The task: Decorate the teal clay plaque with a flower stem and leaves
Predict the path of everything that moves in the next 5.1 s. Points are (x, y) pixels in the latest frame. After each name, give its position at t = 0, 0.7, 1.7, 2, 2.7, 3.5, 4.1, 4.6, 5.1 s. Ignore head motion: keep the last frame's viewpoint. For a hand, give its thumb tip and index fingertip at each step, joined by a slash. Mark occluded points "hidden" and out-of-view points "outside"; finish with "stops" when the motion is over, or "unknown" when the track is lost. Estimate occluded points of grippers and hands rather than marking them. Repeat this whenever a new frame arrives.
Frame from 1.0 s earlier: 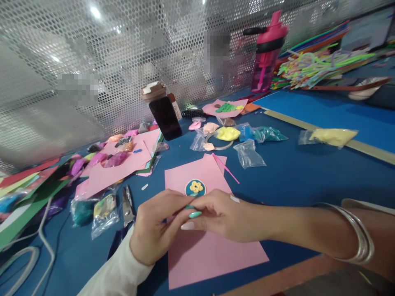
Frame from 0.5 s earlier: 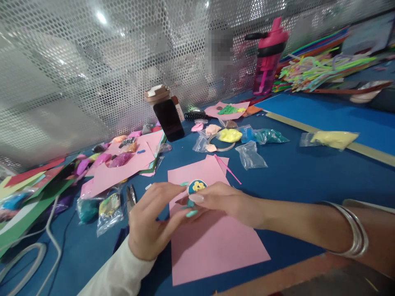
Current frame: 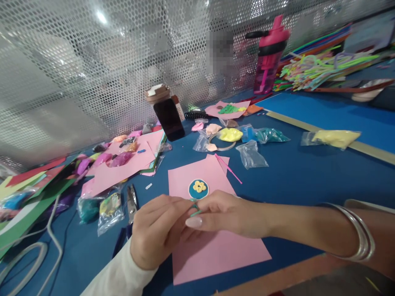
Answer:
small lump of teal clay: (194, 207) (188, 208) hidden hidden (196, 206) (192, 207) (191, 203) (189, 200) (188, 197)
left hand: (187, 213)/(197, 206) (187, 210)/(191, 209) (185, 213)/(183, 227) (182, 208)/(191, 207) (191, 220)/(194, 212) (187, 203)/(181, 204) (192, 209)/(199, 193) (187, 206)/(190, 208) (198, 220)/(207, 201)
right hand: (187, 222)/(185, 245) (189, 198)/(181, 221) (192, 192)/(188, 208) (194, 192)/(191, 211) (201, 176)/(201, 199) (200, 174)/(196, 191) (190, 215)/(184, 213) (189, 202)/(186, 218) (193, 216)/(199, 227)

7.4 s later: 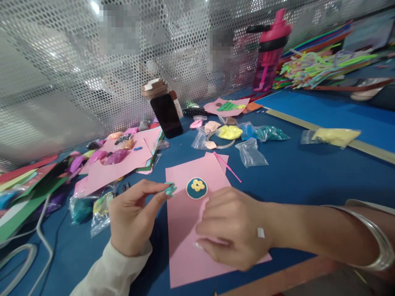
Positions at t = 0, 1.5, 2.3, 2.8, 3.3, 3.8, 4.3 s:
small lump of teal clay: (172, 188) (164, 174) (168, 178) (157, 172) (173, 185) (175, 186) hidden
small clear bag of peach clay: (205, 143) (205, 143) (205, 144) (203, 148) (189, 173) (188, 176) (193, 196)
left hand: (168, 189)/(169, 188) (162, 181)/(166, 169) (166, 180)/(170, 172) (156, 173)/(163, 167) (171, 191)/(176, 178) (173, 191)/(178, 178) (183, 201)/(187, 200)
right hand: (203, 236)/(210, 238) (254, 127)/(246, 124) (213, 149)/(207, 145) (213, 144)/(206, 148) (201, 173)/(199, 179) (203, 175)/(197, 179) (200, 192)/(200, 195)

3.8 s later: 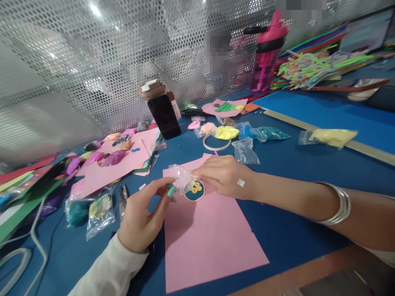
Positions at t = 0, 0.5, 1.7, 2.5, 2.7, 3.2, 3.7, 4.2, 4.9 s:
small lump of teal clay: (171, 188) hidden (178, 205) (174, 205) (173, 205) (171, 205) hidden hidden (182, 199)
small clear bag of peach clay: (183, 178) (188, 199) (186, 203) (183, 198) (182, 193) (182, 202) (184, 205) (208, 143) (203, 153)
left hand: (169, 194)/(175, 180) (179, 204)/(183, 202) (182, 204)/(185, 203) (170, 199)/(176, 198) (169, 196)/(175, 190) (179, 204)/(182, 195) (173, 204)/(180, 199) (153, 181)/(156, 164) (178, 207)/(183, 185)
right hand: (199, 176)/(194, 181) (196, 194)/(197, 197) (210, 203)/(195, 213) (189, 200)/(182, 197) (186, 197)/(183, 199) (189, 201)/(185, 208) (186, 201)/(193, 209) (212, 148)/(212, 154) (178, 204)/(185, 218)

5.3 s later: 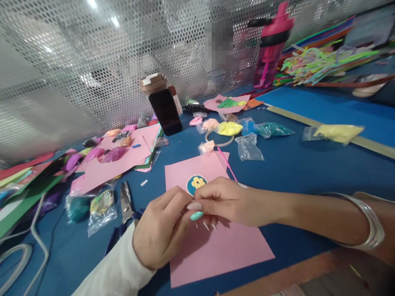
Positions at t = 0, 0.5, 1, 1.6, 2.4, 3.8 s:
small lump of teal clay: (185, 192) (183, 190) (180, 190) (181, 189) (187, 195) (191, 203)
left hand: (191, 209)/(196, 214) (171, 190)/(179, 174) (161, 181)/(165, 177) (164, 182)/(170, 179) (181, 194)/(182, 176) (185, 197)/(187, 199)
right hand: (188, 207)/(206, 223) (190, 201)/(187, 209) (190, 206)/(184, 214) (189, 205)/(182, 211) (188, 222)/(177, 214) (183, 220)/(187, 229)

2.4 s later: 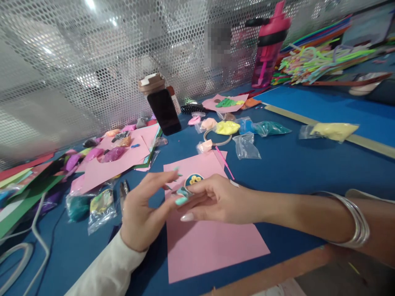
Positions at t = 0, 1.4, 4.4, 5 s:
small lump of teal clay: (184, 193) (188, 200) hidden (177, 188)
left hand: (178, 192)/(179, 174) (182, 195)/(184, 197) unknown
right hand: (185, 219)/(174, 212) (180, 216)/(184, 226) unknown

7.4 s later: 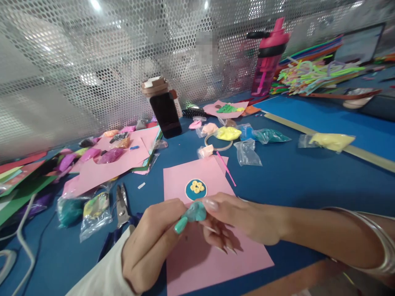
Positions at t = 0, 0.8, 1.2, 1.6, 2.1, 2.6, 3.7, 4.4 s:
small lump of teal clay: (196, 212) (196, 226) (197, 218) (197, 222) (198, 223) (191, 219) (193, 196) hidden
left hand: (176, 226)/(194, 210) (183, 216)/(193, 217) (200, 226)/(210, 206) (191, 213)/(195, 212) (205, 231)/(211, 218) (190, 218)/(188, 190) (179, 212)/(195, 195) (173, 201)/(180, 186)
right hand: (200, 199)/(209, 236) (192, 248)/(214, 264) (194, 261)/(202, 250) (190, 241)/(200, 261) (192, 261)/(187, 264) (211, 262)/(179, 241) (201, 191)/(188, 247) (240, 133)/(251, 134)

